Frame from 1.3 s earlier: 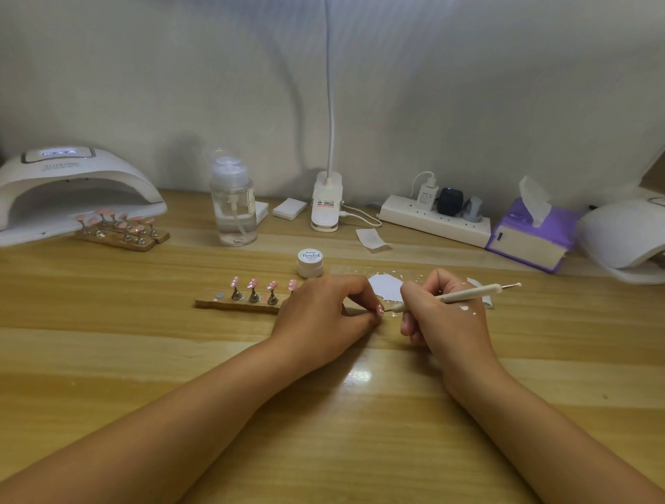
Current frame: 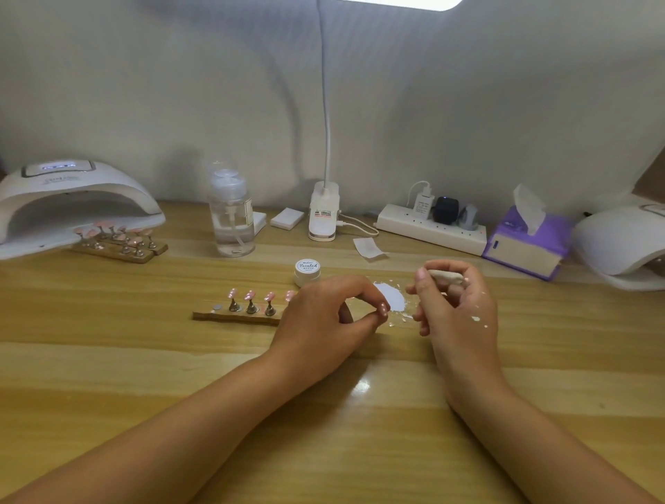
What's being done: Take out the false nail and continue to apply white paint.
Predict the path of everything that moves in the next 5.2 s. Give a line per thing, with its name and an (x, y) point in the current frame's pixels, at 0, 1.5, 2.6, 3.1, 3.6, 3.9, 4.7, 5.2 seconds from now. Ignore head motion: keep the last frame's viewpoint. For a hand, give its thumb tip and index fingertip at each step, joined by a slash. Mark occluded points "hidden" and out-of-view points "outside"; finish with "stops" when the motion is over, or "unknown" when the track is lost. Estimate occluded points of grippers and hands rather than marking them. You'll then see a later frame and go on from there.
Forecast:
white dotting tool: (445, 276) (465, 305) (462, 306) (461, 306) (461, 306) (458, 306) (491, 308) (483, 310)
pink false nail on metal stand: (382, 310) (379, 324) (382, 326) (381, 327) (381, 327) (381, 326) (385, 318) (382, 304)
left hand: (382, 314)/(386, 314) (381, 325)/(373, 326) (381, 326)/(373, 326) (382, 327)/(373, 327) (380, 327)/(372, 326) (380, 327)/(371, 326) (388, 319)/(383, 307) (381, 312)/(384, 308)
right hand: (419, 269)/(426, 265) (402, 299)/(427, 316) (406, 300)/(426, 317) (405, 301)/(425, 317) (403, 302)/(424, 319) (403, 302)/(422, 318) (449, 255)/(448, 286) (438, 260)/(435, 286)

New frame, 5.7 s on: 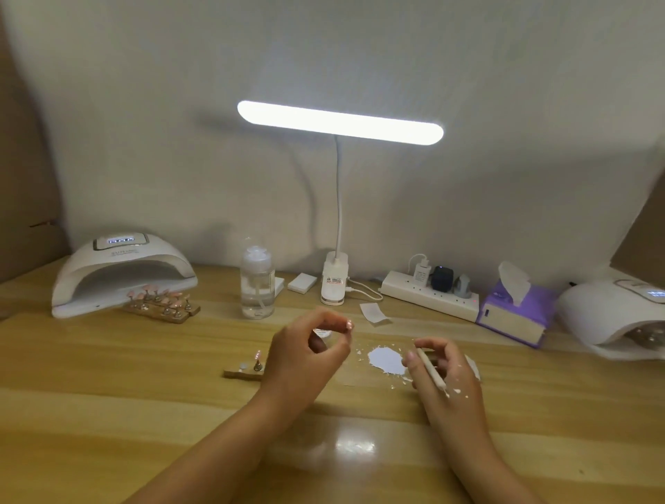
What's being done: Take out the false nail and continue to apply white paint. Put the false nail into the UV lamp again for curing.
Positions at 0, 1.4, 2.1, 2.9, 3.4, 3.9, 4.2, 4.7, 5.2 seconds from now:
white dotting tool: (432, 371) (403, 394) (409, 391) (416, 388) stops
pink false nail on metal stand: (349, 326) (248, 361) (319, 360) hidden hidden hidden hidden hidden hidden
wooden holder with dotted false nails: (247, 372) (273, 378) (354, 375) (664, 363) (660, 354) (656, 345) (661, 345) (650, 335) (650, 335)
left hand: (349, 335)/(352, 330) (252, 377)/(261, 358) (325, 378)/(334, 359) (374, 322)/(373, 322) (392, 320)/(394, 323) (606, 370)/(610, 373) (616, 371)/(612, 377) (607, 372)/(607, 376) (611, 378)/(610, 381)
right hand: (406, 353)/(413, 347) (408, 364)/(392, 352) (387, 392)/(383, 357) (648, 371)/(635, 386) unknown

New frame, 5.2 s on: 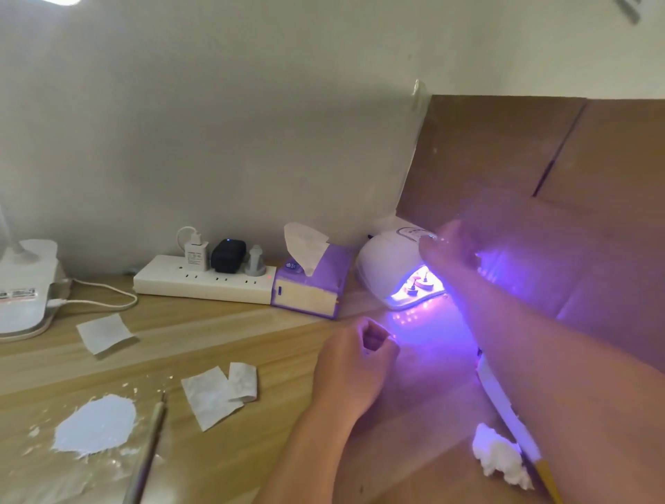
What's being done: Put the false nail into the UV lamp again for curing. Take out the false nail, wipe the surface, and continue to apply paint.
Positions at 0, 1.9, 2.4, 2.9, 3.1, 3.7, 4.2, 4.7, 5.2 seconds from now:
white dotting tool: (149, 449) (149, 449) (149, 449) (149, 449) (149, 449) (149, 449) (152, 457) (168, 411) (159, 387)

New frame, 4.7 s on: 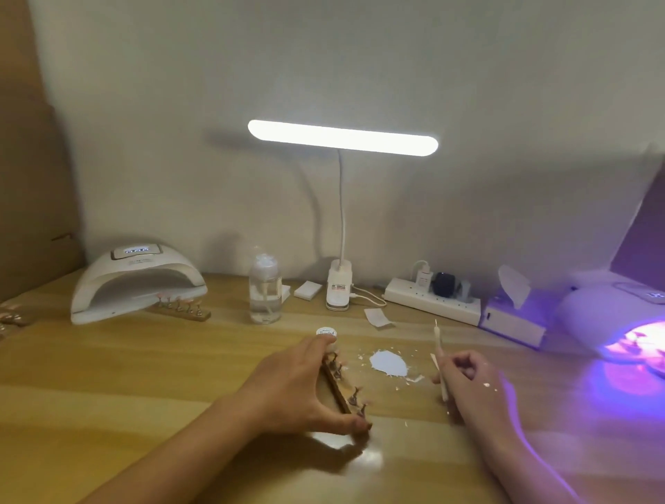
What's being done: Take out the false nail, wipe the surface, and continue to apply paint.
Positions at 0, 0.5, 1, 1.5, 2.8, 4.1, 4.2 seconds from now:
white dotting tool: (441, 362) (435, 346) (453, 364) (416, 370) (396, 373) (426, 358) (421, 353)
wooden holder with plain pink false nails: (344, 393) (340, 391) (346, 404) (352, 387) (281, 371) stops
pink false nail on metal stand: hidden (363, 410) (384, 408) (385, 384) hidden (376, 381) (376, 381)
left hand: (368, 430)/(341, 332) (355, 414)/(336, 348) (335, 406)/(326, 382) (339, 394)/(335, 381) (337, 357)/(330, 343) (378, 387)/(385, 372) (381, 388)/(387, 361)
right hand: (436, 349)/(439, 368) (447, 354)/(434, 345) (439, 348)/(437, 354) (405, 391)/(397, 362) (382, 394)/(387, 367) (408, 359)/(420, 353) (408, 361)/(418, 344)

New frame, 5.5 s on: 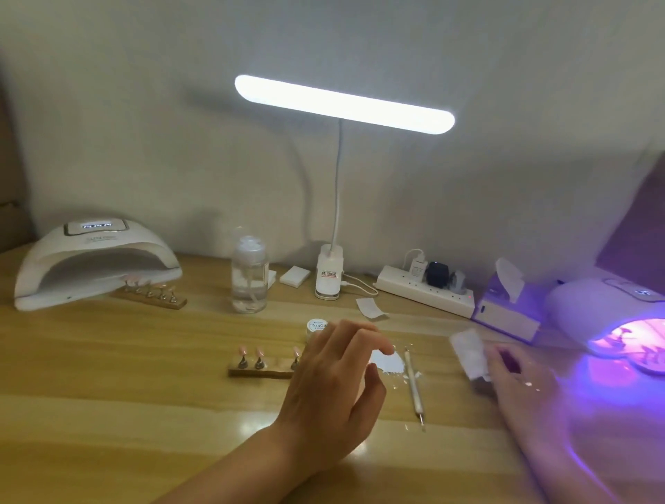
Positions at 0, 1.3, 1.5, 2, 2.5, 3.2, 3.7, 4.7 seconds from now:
white wipe: (470, 353) (251, 235) (246, 246) (248, 244) (258, 234) (417, 274) (464, 307) (379, 225)
left hand: (374, 366)/(388, 351) (244, 294)/(236, 268) (242, 294)/(235, 269) (242, 295)/(235, 271) (233, 231)/(234, 233) (414, 288)/(428, 260) (454, 325)/(474, 294) (361, 238)/(381, 215)
right hand: (487, 350)/(479, 355) (255, 231)/(236, 222) (263, 254)/(238, 234) (267, 240)/(236, 232) (278, 234)/(273, 220) (398, 266)/(413, 221) (417, 262)/(433, 223) (449, 196)/(332, 213)

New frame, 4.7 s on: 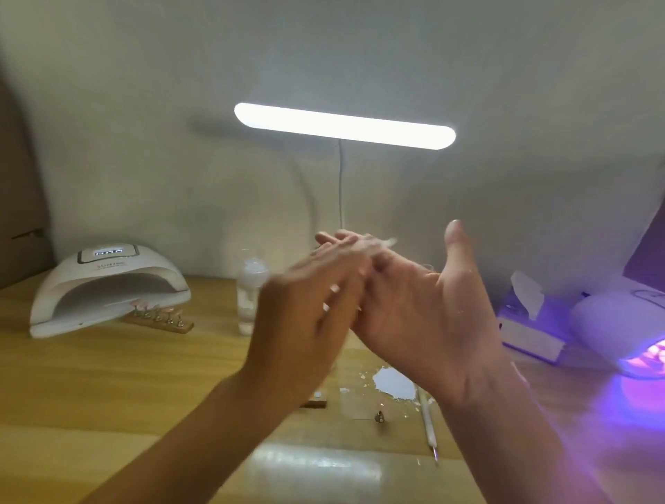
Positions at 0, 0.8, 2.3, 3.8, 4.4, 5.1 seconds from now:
white dotting tool: (427, 420) (427, 420) (427, 420) (430, 375) (448, 375) (460, 387)
white wipe: (380, 245) (435, 327) hidden (527, 361) stops
left hand: (358, 262)/(379, 237) (428, 334)/(448, 309) (392, 417)/(378, 375) (385, 409)/(386, 405) (385, 412)/(386, 410) (388, 415)/(388, 414)
right hand: (451, 214)/(330, 235) (430, 272)/(353, 288) (475, 338)/(490, 361) (410, 385)/(424, 378) (432, 348)/(430, 352) (433, 385)/(445, 396)

